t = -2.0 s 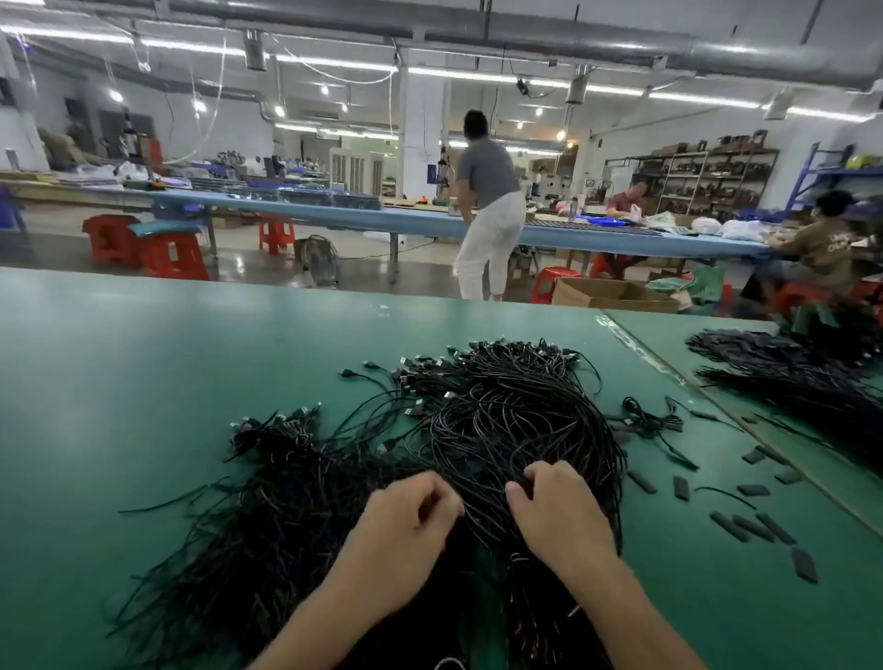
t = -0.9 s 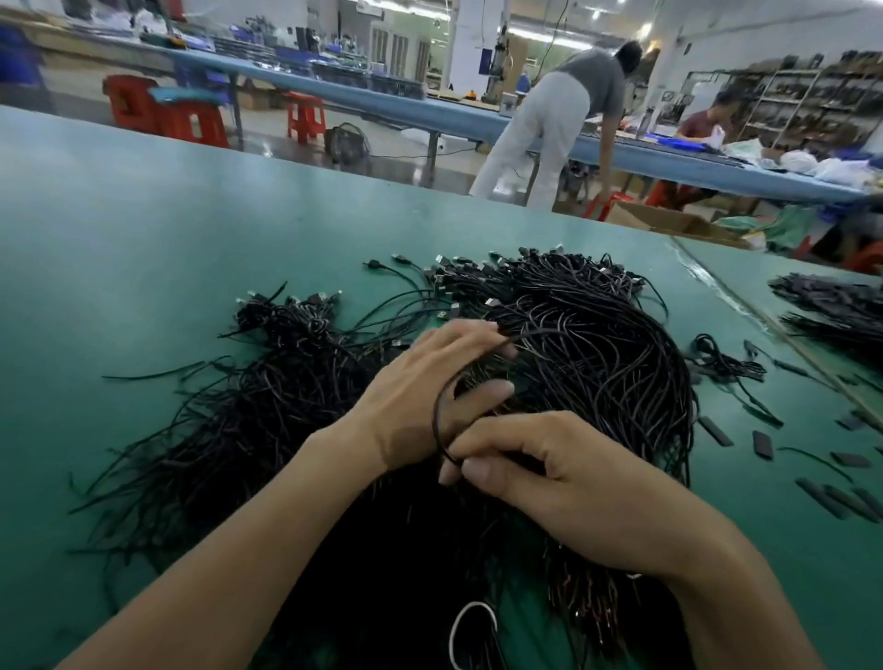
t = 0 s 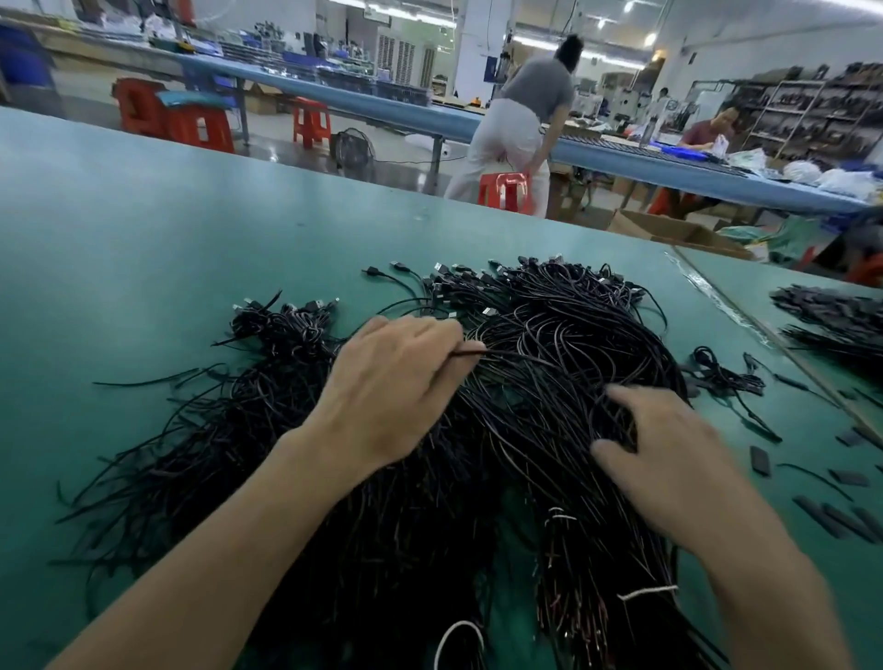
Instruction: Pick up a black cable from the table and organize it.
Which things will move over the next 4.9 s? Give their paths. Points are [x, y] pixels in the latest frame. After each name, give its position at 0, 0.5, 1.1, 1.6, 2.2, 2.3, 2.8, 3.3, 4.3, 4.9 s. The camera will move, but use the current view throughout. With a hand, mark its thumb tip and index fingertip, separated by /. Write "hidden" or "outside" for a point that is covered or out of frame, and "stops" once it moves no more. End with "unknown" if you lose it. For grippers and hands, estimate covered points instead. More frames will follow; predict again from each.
black USB cable: [504, 355] [479, 348] [485, 391] [469, 425] [491, 407] [481, 415] [442, 378] [419, 398] [447, 440] [472, 423]
left hand: [480, 342]/[445, 371] [463, 341]/[434, 359] [489, 374]/[419, 427] [538, 360]/[544, 459] [517, 371]/[518, 466] [523, 348]/[507, 471] [449, 313]/[480, 338] [478, 288]/[466, 356] [525, 384]/[466, 453] [509, 341]/[515, 430]
right hand: [590, 435]/[588, 381] [574, 361]/[554, 385] [530, 403]/[511, 367] [483, 382]/[477, 414] [529, 373]/[526, 386] [537, 366]/[528, 377] [475, 428]/[468, 457] [481, 390]/[463, 420] [500, 411]/[508, 417] [523, 355]/[528, 379]

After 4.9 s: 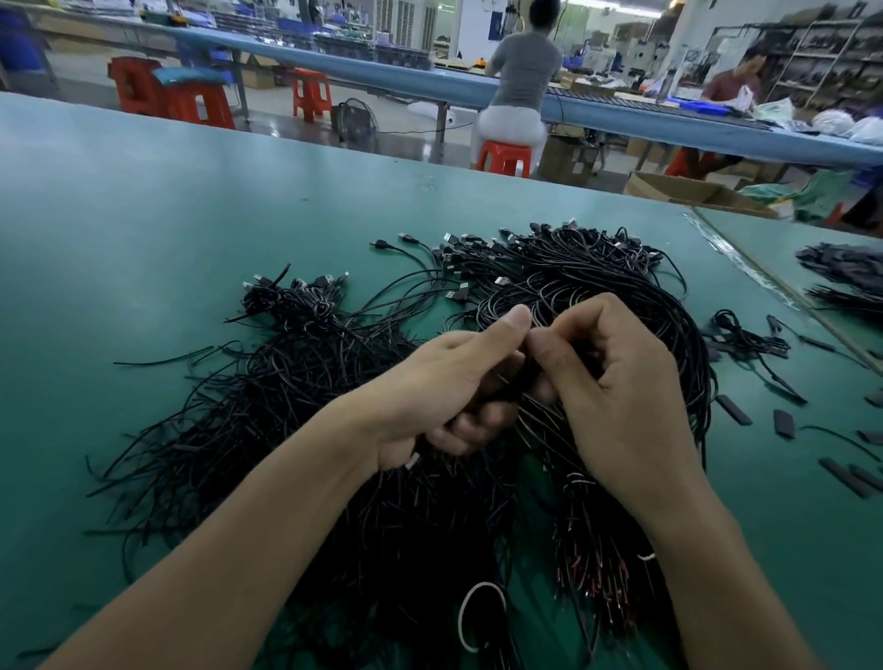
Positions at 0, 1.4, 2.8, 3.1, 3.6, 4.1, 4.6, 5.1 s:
black USB cable: [490, 390] [476, 310] [493, 389] [505, 408] [515, 352] [514, 341] [521, 316] [519, 328]
black twist tie: hidden [538, 328] [499, 357] [502, 400] [532, 335] [534, 343] [536, 350] [527, 335]
left hand: [526, 304]/[534, 395] [466, 252]/[485, 353] [582, 383]/[505, 418] [537, 476]/[523, 451] [528, 297]/[558, 329] [544, 319]/[531, 298] [541, 346]/[531, 339] [483, 309]/[518, 274]
right hand: [540, 319]/[546, 343] [552, 318]/[544, 330] [505, 375]/[506, 368] [499, 398]/[492, 382] [545, 320]/[539, 330] [516, 362]/[500, 359] [541, 330]/[536, 342] [533, 330]/[531, 336]

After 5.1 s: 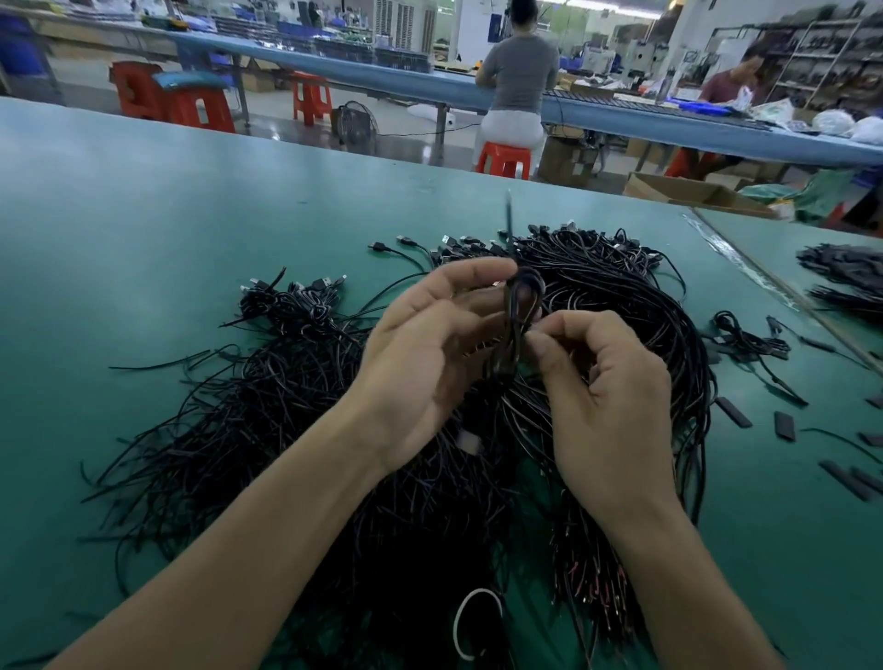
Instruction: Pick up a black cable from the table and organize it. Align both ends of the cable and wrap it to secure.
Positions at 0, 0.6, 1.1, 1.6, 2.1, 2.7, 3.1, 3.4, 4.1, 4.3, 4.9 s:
black USB cable: [513, 332] [527, 322] [415, 281] [309, 298] hidden hidden hidden hidden hidden hidden hidden
black USB cable: hidden hidden hidden hidden [426, 358] [492, 312] [514, 344] [535, 329] [482, 354] [487, 382] [487, 319]
left hand: [478, 312]/[512, 277] [542, 356]/[511, 344] [430, 295]/[417, 321] [349, 302]/[314, 267] [456, 310]/[475, 307] [455, 304]/[446, 314] [513, 338]/[475, 350] [535, 310]/[475, 418] [481, 309]/[499, 356] [534, 306]/[530, 426] [526, 300]/[549, 351]
right hand: [527, 333]/[525, 339] [541, 333]/[522, 351] [550, 365]/[539, 354] [576, 371]/[569, 362] [442, 384]/[452, 398] [548, 368]/[534, 303] [530, 350]/[525, 360] [582, 316]/[557, 325] [508, 355]/[498, 382] [538, 335]/[543, 346] [491, 383]/[504, 428]

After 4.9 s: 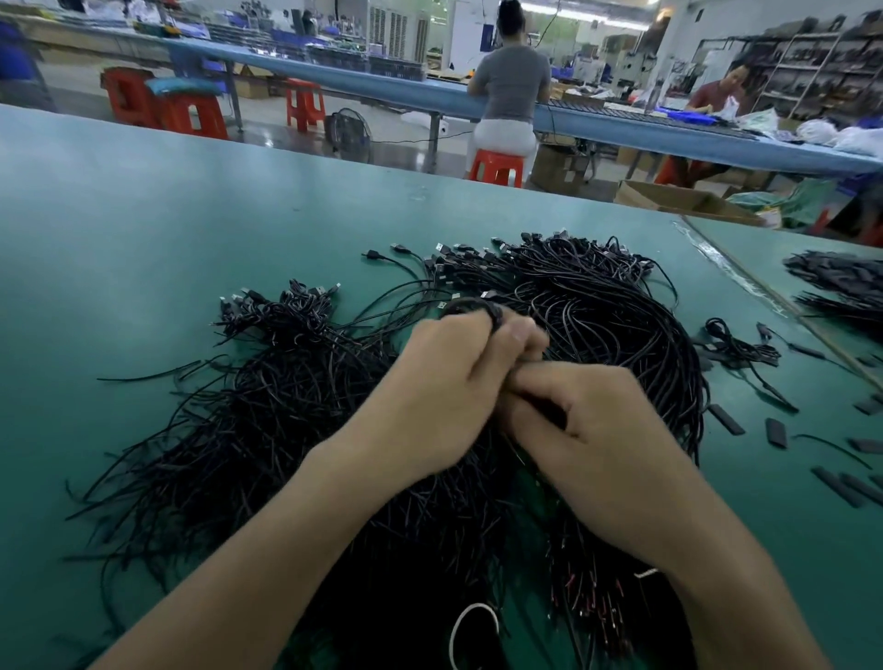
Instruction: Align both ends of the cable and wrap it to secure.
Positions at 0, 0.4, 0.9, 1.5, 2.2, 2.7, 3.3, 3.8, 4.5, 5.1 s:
black USB cable: [480, 332] [439, 364] [492, 420] [480, 402] [467, 398] [414, 317] [481, 359] [492, 367] [473, 404] [480, 412]
black twist tie: hidden hidden hidden hidden hidden hidden [523, 347] [429, 342] [455, 372] [477, 398]
left hand: [519, 312]/[542, 363] [497, 271]/[475, 367] [531, 342]/[504, 456] [535, 335]/[522, 416] [502, 311]/[491, 421] [400, 259]/[430, 345] [497, 312]/[503, 392] [495, 313]/[551, 341] [504, 297]/[479, 403] [538, 491]/[532, 449]
right hand: [485, 396]/[498, 442] [525, 337]/[509, 379] [506, 395]/[520, 410] [516, 366]/[529, 382] [484, 360]/[496, 348] [436, 458]/[448, 477] [539, 337]/[535, 350] [497, 385]/[479, 400] [486, 388]/[471, 385] [487, 392]/[472, 382]

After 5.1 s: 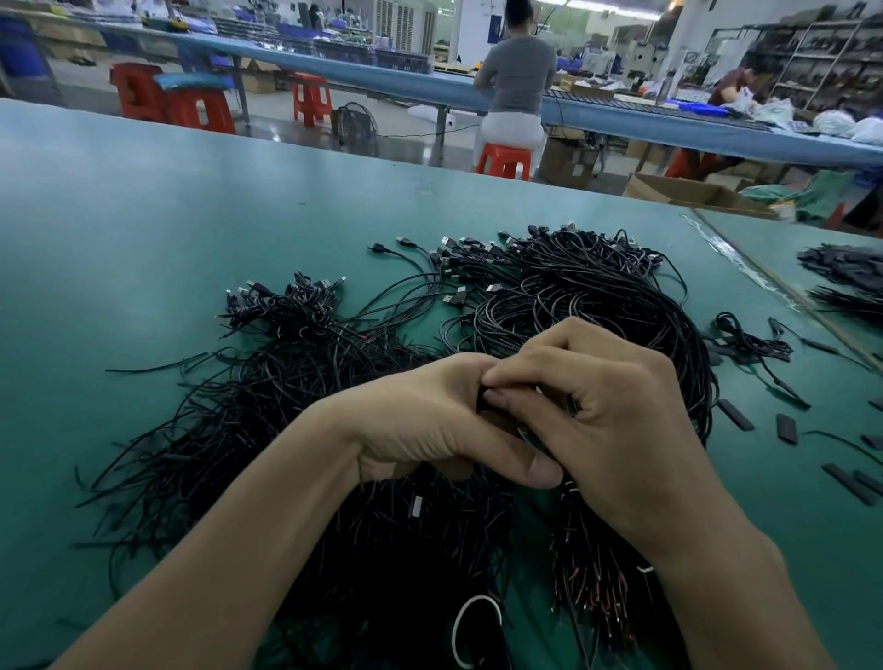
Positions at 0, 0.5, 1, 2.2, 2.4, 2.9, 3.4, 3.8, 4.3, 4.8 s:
black USB cable: [486, 407] [509, 346] [496, 366] [489, 356] [509, 335] [536, 344] [539, 357] [536, 323] [315, 299] hidden
black twist tie: [483, 394] hidden hidden [505, 353] [505, 350] [506, 344] hidden hidden hidden hidden
left hand: [543, 487]/[538, 445] [514, 265]/[545, 330] [546, 320]/[501, 364] [480, 259]/[528, 283] [552, 345]/[524, 290] [482, 338]/[497, 332] [511, 315]/[498, 272] [523, 362]/[530, 340] [331, 298]/[303, 287] [379, 310]/[382, 275]
right hand: [493, 387]/[477, 377] [529, 333]/[518, 340] [494, 345]/[462, 369] [503, 351]/[490, 350] [529, 342]/[519, 342] [501, 357]/[496, 378] [526, 346]/[521, 346] [521, 347]/[505, 373] [591, 397]/[590, 378] [590, 383]/[579, 374]

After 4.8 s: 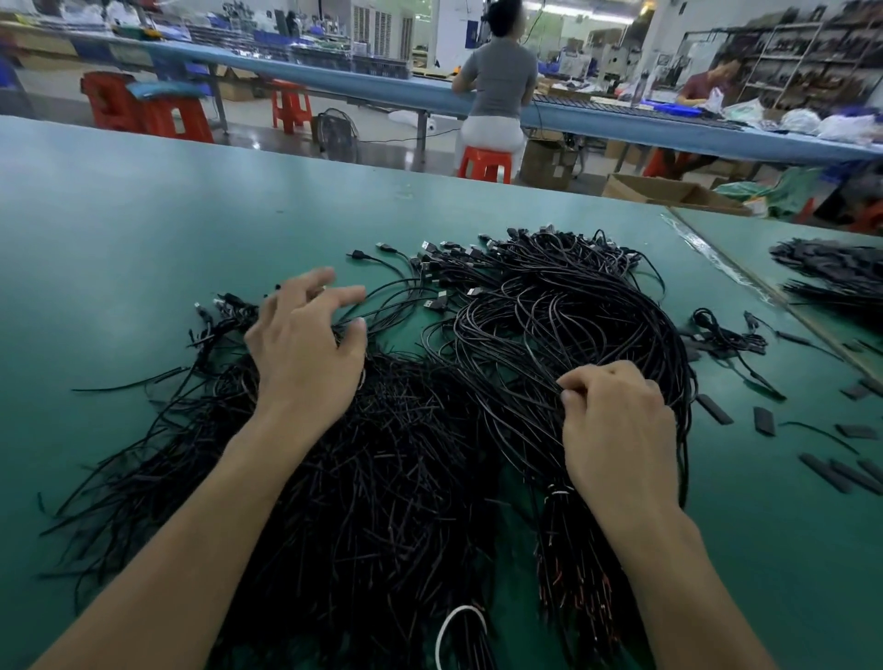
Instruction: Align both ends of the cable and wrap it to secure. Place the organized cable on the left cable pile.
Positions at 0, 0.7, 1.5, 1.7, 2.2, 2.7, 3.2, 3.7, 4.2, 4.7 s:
black USB cable: hidden [405, 327] [466, 377] [493, 326] [478, 366] [418, 394] [459, 391] [442, 388] [410, 356] [461, 422]
left hand: [356, 318]/[358, 283] [310, 250]/[334, 287] [467, 356]/[464, 362] [444, 317]/[432, 324] [454, 345]/[422, 399] [404, 261]/[459, 285] [506, 314]/[454, 431] [461, 307]/[496, 357] [417, 250]/[455, 294] [498, 330]/[484, 444]
right hand: [569, 384]/[559, 375] [519, 361]/[531, 380] [489, 355]/[462, 344] [583, 340]/[558, 363] [517, 363]/[504, 387] [430, 412]/[429, 449] [519, 330]/[523, 371] [446, 393]/[457, 436] [449, 380]/[447, 435] [465, 402]/[478, 426]

